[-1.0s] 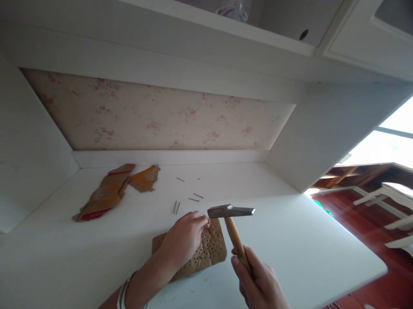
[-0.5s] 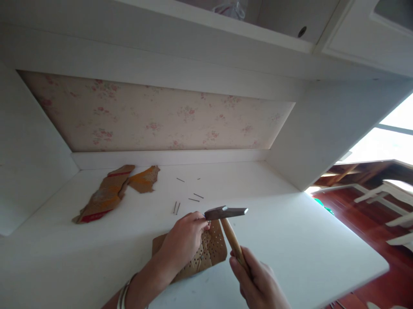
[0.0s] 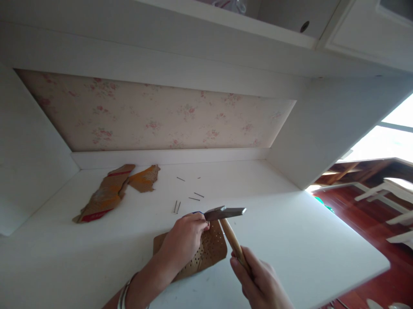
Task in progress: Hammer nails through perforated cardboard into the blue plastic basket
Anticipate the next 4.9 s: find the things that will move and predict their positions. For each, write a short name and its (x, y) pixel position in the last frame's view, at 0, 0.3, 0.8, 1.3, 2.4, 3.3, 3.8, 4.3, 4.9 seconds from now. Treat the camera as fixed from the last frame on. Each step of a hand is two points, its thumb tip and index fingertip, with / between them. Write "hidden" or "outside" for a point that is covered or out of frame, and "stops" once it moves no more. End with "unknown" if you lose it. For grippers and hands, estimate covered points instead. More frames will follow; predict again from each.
wooden-handled hammer: (230, 234) (232, 235) (231, 235) (243, 236) (251, 229) (245, 235) (242, 234) (244, 233) (247, 225)
perforated brown cardboard: (197, 251) (197, 251) (196, 253) (195, 255) (211, 245) (210, 249) (209, 250) (209, 250) (213, 248)
small metal nail: (208, 226) hidden hidden hidden (220, 218) (220, 219) (219, 219) (219, 219) hidden
left hand: (203, 224)/(210, 233) (203, 224)/(210, 234) (204, 224)/(209, 234) (207, 222)/(210, 233) (213, 220)/(221, 226) (213, 219)/(219, 228) (212, 220)/(220, 228) (211, 220)/(220, 228) (221, 218)/(225, 224)
right hand: (233, 259)/(236, 272) (233, 259)/(235, 271) (232, 259)/(237, 276) (241, 255)/(244, 272) (249, 251)/(250, 265) (243, 260)/(241, 260) (241, 259)/(239, 259) (246, 255)/(246, 264) (235, 221)/(240, 229)

